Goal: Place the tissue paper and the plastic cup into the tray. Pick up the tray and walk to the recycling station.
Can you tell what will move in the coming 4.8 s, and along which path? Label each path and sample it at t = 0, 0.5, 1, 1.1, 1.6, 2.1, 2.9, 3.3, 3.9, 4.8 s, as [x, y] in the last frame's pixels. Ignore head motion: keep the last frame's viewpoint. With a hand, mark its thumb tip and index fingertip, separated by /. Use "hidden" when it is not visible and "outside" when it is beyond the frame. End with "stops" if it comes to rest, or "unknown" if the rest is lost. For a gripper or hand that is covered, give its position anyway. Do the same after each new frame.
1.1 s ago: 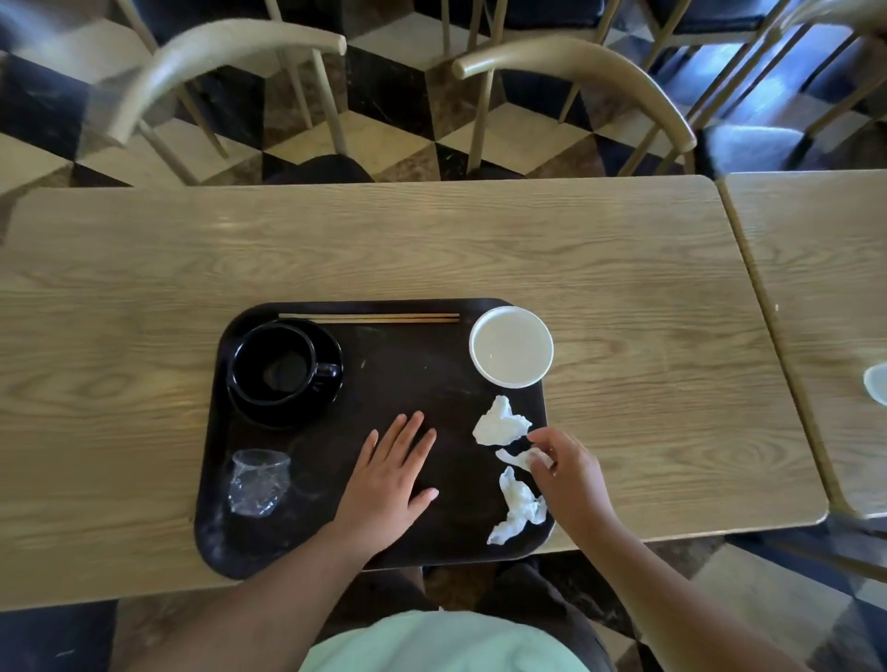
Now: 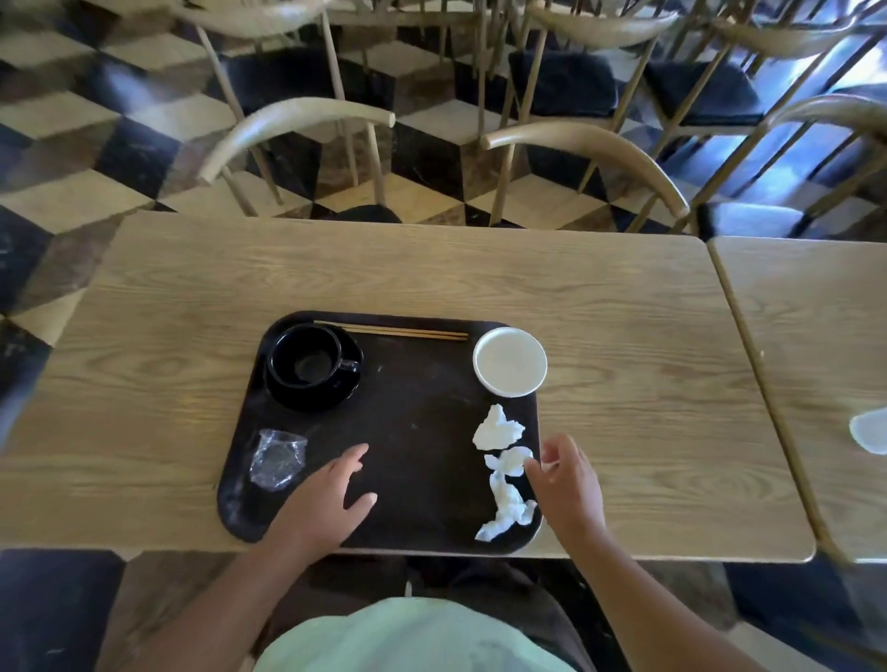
dark serving tray: [384, 432] [384, 432] [384, 432] [384, 432] [391, 424] [395, 405] [352, 339] [277, 385] outside outside
small crumpled white tissue: [511, 461] [511, 461] [511, 461] [511, 461] [508, 462] [531, 442] [560, 353] [484, 336] [67, 461] outside
left hand: [374, 490]/[364, 438] [261, 417]/[215, 385] [250, 397]/[235, 401] [248, 402]/[242, 411] [248, 407]/[243, 426] [227, 380]/[219, 408] [118, 291]/[104, 323] outside outside unknown
right hand: [533, 463]/[544, 461] [534, 429]/[554, 426] [541, 418]/[536, 440] [538, 420]/[539, 445] [535, 418]/[540, 451] [561, 391]/[566, 429] [584, 290]/[615, 330] [492, 261]/[526, 296] [119, 345]/[172, 359] outside

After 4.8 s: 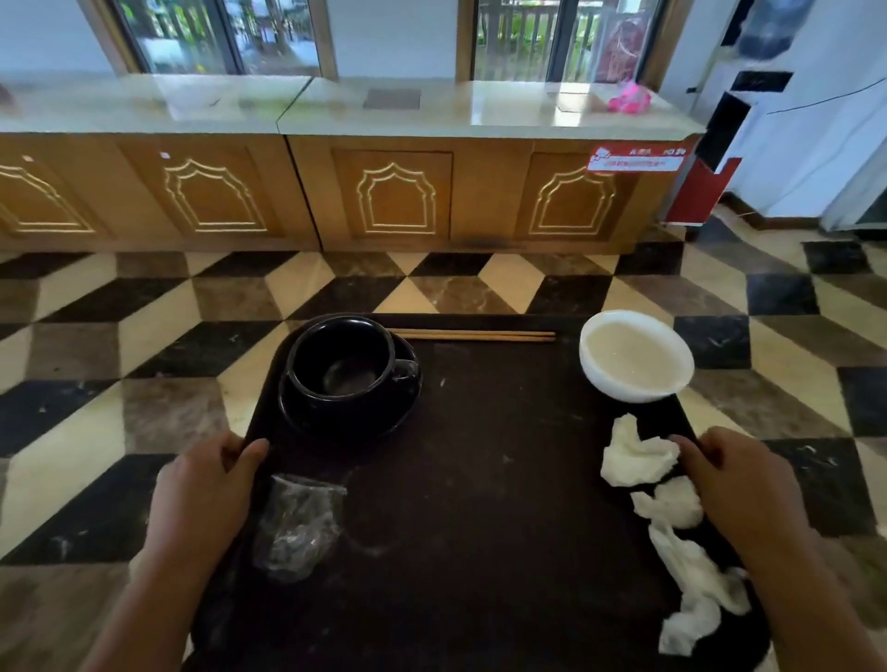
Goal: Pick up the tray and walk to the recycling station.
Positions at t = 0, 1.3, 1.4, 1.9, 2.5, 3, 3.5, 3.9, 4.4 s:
dark serving tray: [477, 489] [431, 196] [424, 185] [411, 151] [416, 116] [407, 103] [390, 102] [393, 115] [395, 122]
small crumpled white tissue: [671, 503] [496, 156] [486, 146] [464, 116] [458, 86] [446, 77] [426, 84] [426, 101] [429, 111]
left hand: [263, 439]/[257, 462] [335, 173]/[335, 181] [333, 161]/[332, 170] [331, 129]/[328, 137] [351, 99]/[351, 103] [349, 85]/[349, 89] [340, 87]/[340, 88] [347, 100]/[346, 102] [350, 107]/[347, 109]
right hand: [675, 439]/[705, 479] [510, 163]/[519, 170] [503, 155]/[511, 161] [477, 124]/[484, 127] [468, 94]/[471, 97] [455, 86]/[458, 86] [436, 90]/[437, 88] [436, 105]/[437, 104] [437, 112]/[439, 112]

